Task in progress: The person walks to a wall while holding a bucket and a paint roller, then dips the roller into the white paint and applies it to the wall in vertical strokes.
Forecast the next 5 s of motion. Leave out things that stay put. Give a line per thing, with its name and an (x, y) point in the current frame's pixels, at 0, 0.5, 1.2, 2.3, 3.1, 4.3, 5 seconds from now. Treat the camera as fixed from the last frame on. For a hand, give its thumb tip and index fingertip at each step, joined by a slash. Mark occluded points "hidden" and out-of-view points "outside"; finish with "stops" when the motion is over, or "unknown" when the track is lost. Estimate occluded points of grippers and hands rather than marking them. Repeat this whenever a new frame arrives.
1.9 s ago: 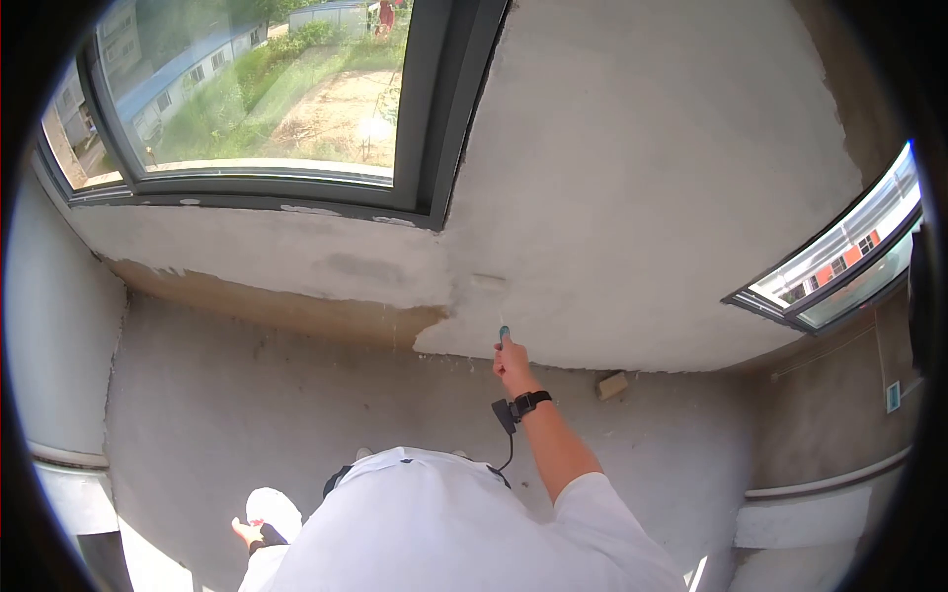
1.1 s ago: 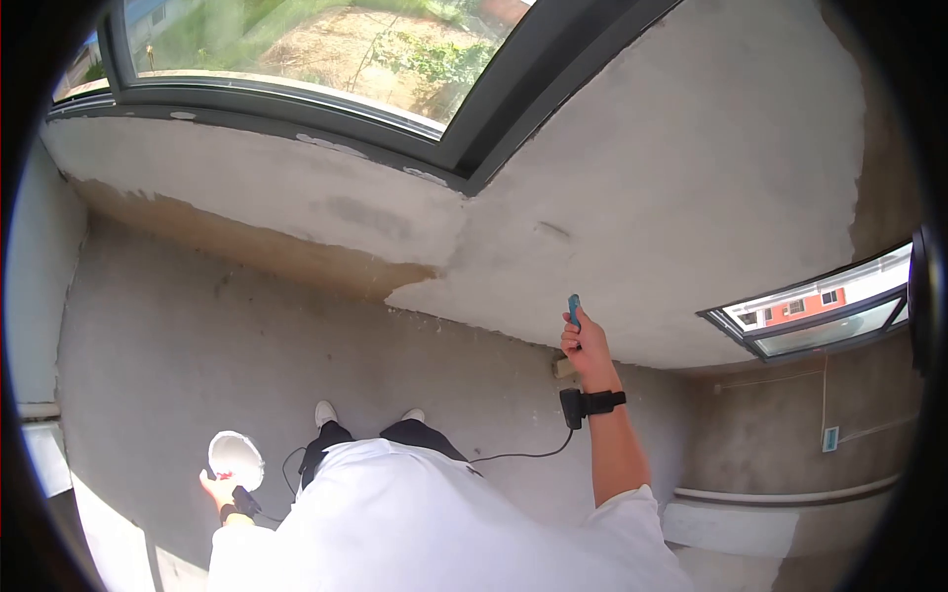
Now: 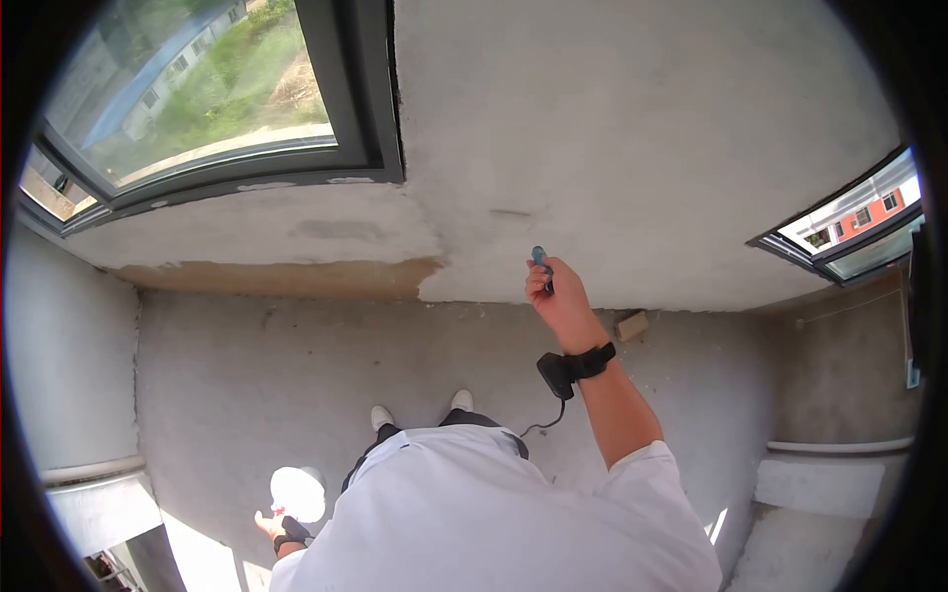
small paint roller with blue handle: (535, 246) (522, 256) (562, 244) (589, 238) (596, 252) (566, 267) (554, 92)
white paint bucket: (298, 494) (295, 497) (294, 472) (291, 475) (293, 475) (299, 487) (280, 449)
left hand: (252, 508)/(271, 506) (249, 506)/(269, 505) (248, 490)/(268, 491) (247, 486)/(267, 488) (246, 472)/(268, 476) (246, 504)/(270, 503) (238, 443)/(257, 450)
right hand: (543, 259)/(531, 261) (529, 262)/(521, 265) (574, 257)/(561, 259) (597, 259)/(584, 261) (593, 278)/(579, 282) (561, 305)/(552, 310) (541, 167)/(531, 196)

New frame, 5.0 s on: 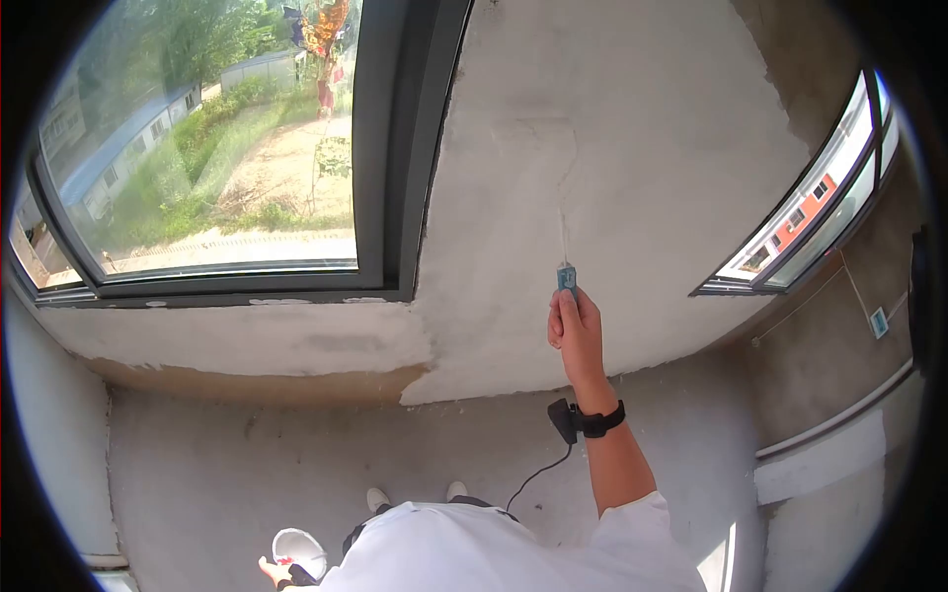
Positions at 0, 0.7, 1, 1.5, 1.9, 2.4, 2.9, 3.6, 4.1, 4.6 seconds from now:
small paint roller with blue handle: (564, 237) (482, 324) (511, 227) (492, 260) (467, 315) (498, 245) (482, 325) (489, 357) (489, 305) (508, 369)
white paint bucket: (299, 555) (260, 520) (262, 521) (260, 523) (258, 526) (263, 525) (253, 522) (262, 544) (287, 576) (296, 586)
left hand: (254, 552)/(275, 558) (223, 510)/(239, 519) (222, 511)/(239, 520) (220, 513)/(237, 523) (221, 514)/(237, 525) (220, 515)/(237, 525) (214, 510)/(232, 519) (213, 541)/(235, 545) (228, 577)/(252, 577) outside
right hand: (561, 290)/(554, 310) (481, 359)/(478, 381) (504, 279)/(495, 311) (486, 307)/(481, 334) (465, 350)/(459, 372) (488, 292)/(479, 319) (482, 360)/(478, 380) (489, 384)/(490, 397) (503, 340)/(508, 350) (511, 390)/(516, 398)

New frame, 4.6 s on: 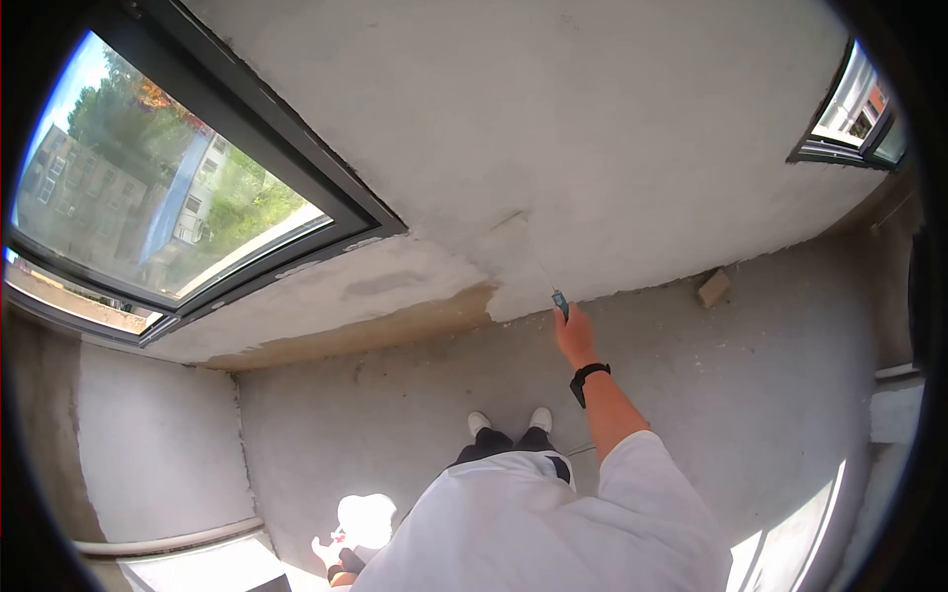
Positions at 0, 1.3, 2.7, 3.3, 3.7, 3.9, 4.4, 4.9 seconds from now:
small paint roller with blue handle: (550, 281) (565, 286) (497, 282) (528, 277) (483, 304) (497, 264) (465, 312) (487, 238)
white paint bucket: (366, 519) (341, 498) (370, 363) (366, 364) (357, 362) (350, 364) (342, 374) (344, 370)
left hand: (310, 536)/(331, 533) (292, 493)/(313, 497) (337, 345)/(339, 357) (339, 345)/(340, 356) (325, 342)/(328, 355) (318, 345)/(322, 357) (313, 353)/(317, 366) (311, 353)/(317, 366)
right hand: (555, 308)/(565, 316) (568, 312)/(555, 330) (479, 301)/(465, 319) (509, 297)/(491, 315) (475, 332)/(477, 345) (487, 301)/(494, 311) (461, 337)/(466, 346) (482, 277)/(486, 293)

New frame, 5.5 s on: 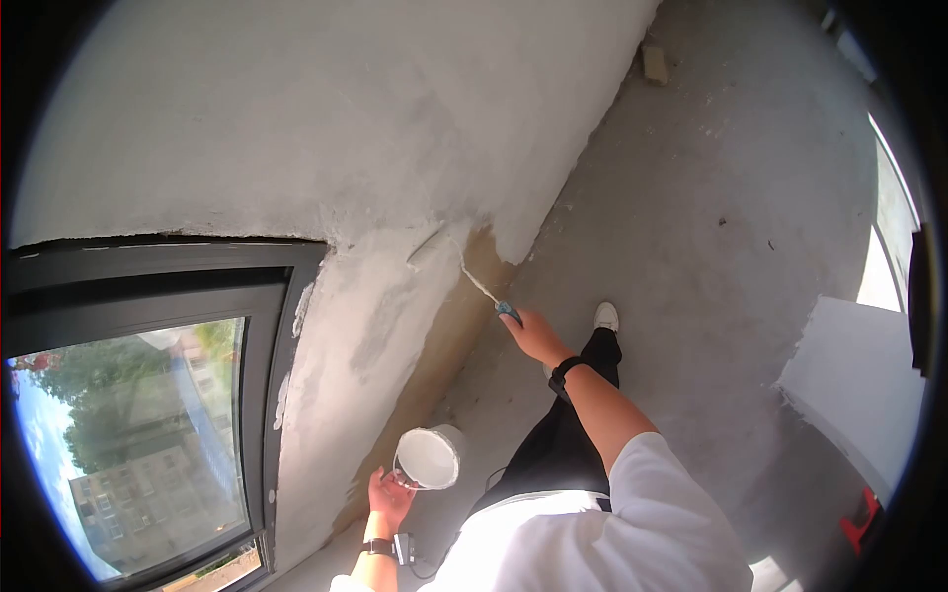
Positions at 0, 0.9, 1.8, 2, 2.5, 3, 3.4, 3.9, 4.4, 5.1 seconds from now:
small paint roller with blue handle: (481, 287) (475, 295) (468, 297) (481, 279) (485, 221) (500, 246) (488, 238) (501, 219) (463, 306) (467, 298)
white paint bucket: (430, 457) (437, 452) (435, 450) (435, 447) (442, 439) (442, 437) (444, 425) (447, 426) (448, 427) (454, 420)
left hand: (380, 468)/(395, 476) (388, 467)/(404, 474) (384, 462)/(402, 472) (386, 461)/(402, 468) (392, 456)/(407, 465) (392, 450)/(410, 459) (395, 444)/(410, 452) (398, 443)/(413, 452) (397, 443)/(414, 450) (403, 437)/(419, 445)
right hand: (502, 315)/(513, 321) (494, 324)/(505, 336) (481, 321)/(492, 337) (498, 305)/(509, 322) (494, 255)/(504, 278) (511, 278)/(518, 299) (491, 267)/(498, 292) (505, 244)/(508, 273) (472, 327)/(477, 355) (474, 322)/(478, 353)

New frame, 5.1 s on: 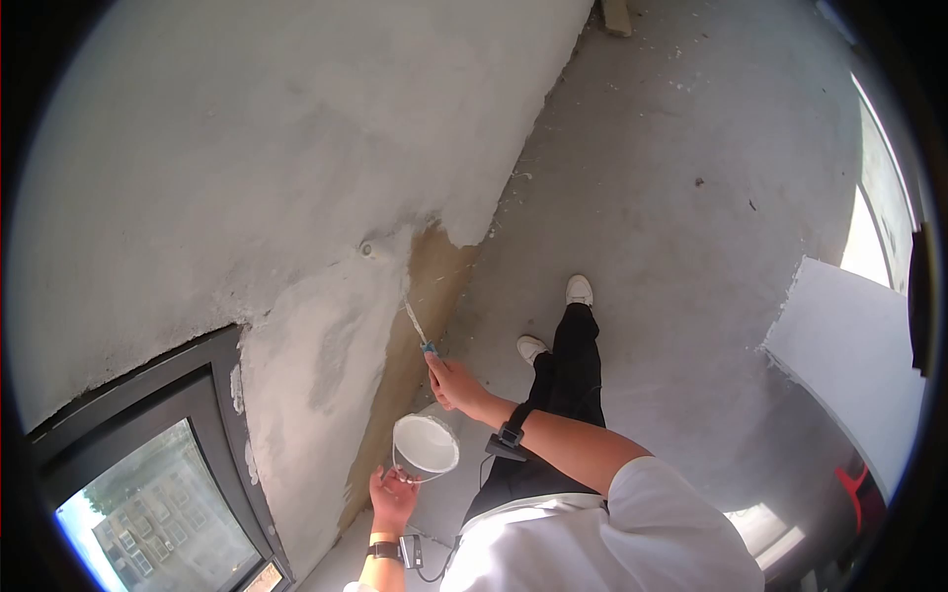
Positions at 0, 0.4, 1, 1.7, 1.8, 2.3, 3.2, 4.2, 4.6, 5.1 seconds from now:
small paint roller with blue handle: (416, 324) (453, 224) (447, 243) (405, 322) (418, 310) (394, 346) (715, 396) (761, 555) (707, 590) outside
white paint bucket: (427, 441) (428, 440) (435, 434) (448, 438) (450, 440) (482, 500) (544, 567) outside outside outside
left hand: (379, 467)/(396, 473) (378, 469)/(396, 475) (386, 466)/(403, 472) (399, 472)/(417, 476) (405, 477)/(423, 481) (448, 537)/(465, 536) (509, 583)/(525, 573) outside outside outside
right hand: (427, 352)/(437, 384) (455, 251)/(455, 285) (452, 270)/(452, 302) (424, 342)/(431, 379) (431, 327)/(437, 361) (412, 357)/(420, 391) (777, 412)/(788, 388) (840, 511)/(853, 478) (758, 571)/(783, 541) unknown

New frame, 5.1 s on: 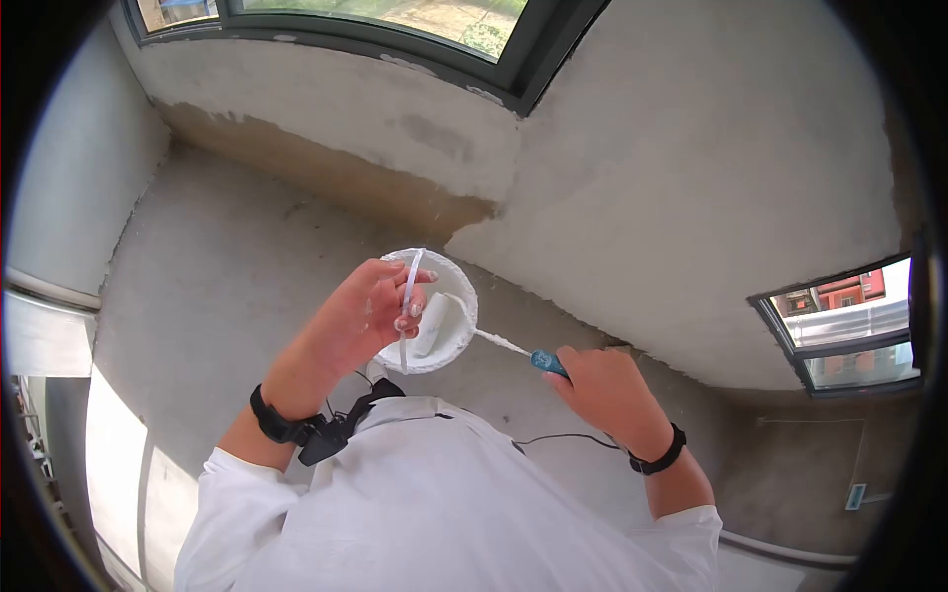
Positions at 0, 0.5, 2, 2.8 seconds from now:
small paint roller with blue handle: (496, 339) (465, 337) (384, 312) (249, 294)
white paint bucket: (424, 311) (372, 286) (288, 333) (168, 283)
left hand: (393, 258)/(433, 280) (374, 242)/(408, 260) (236, 292)/(277, 291) (160, 237)/(177, 247)
right hand: (554, 376)/(573, 374) (506, 384)/(516, 372) (441, 329)/(432, 309) (278, 313)/(283, 298)

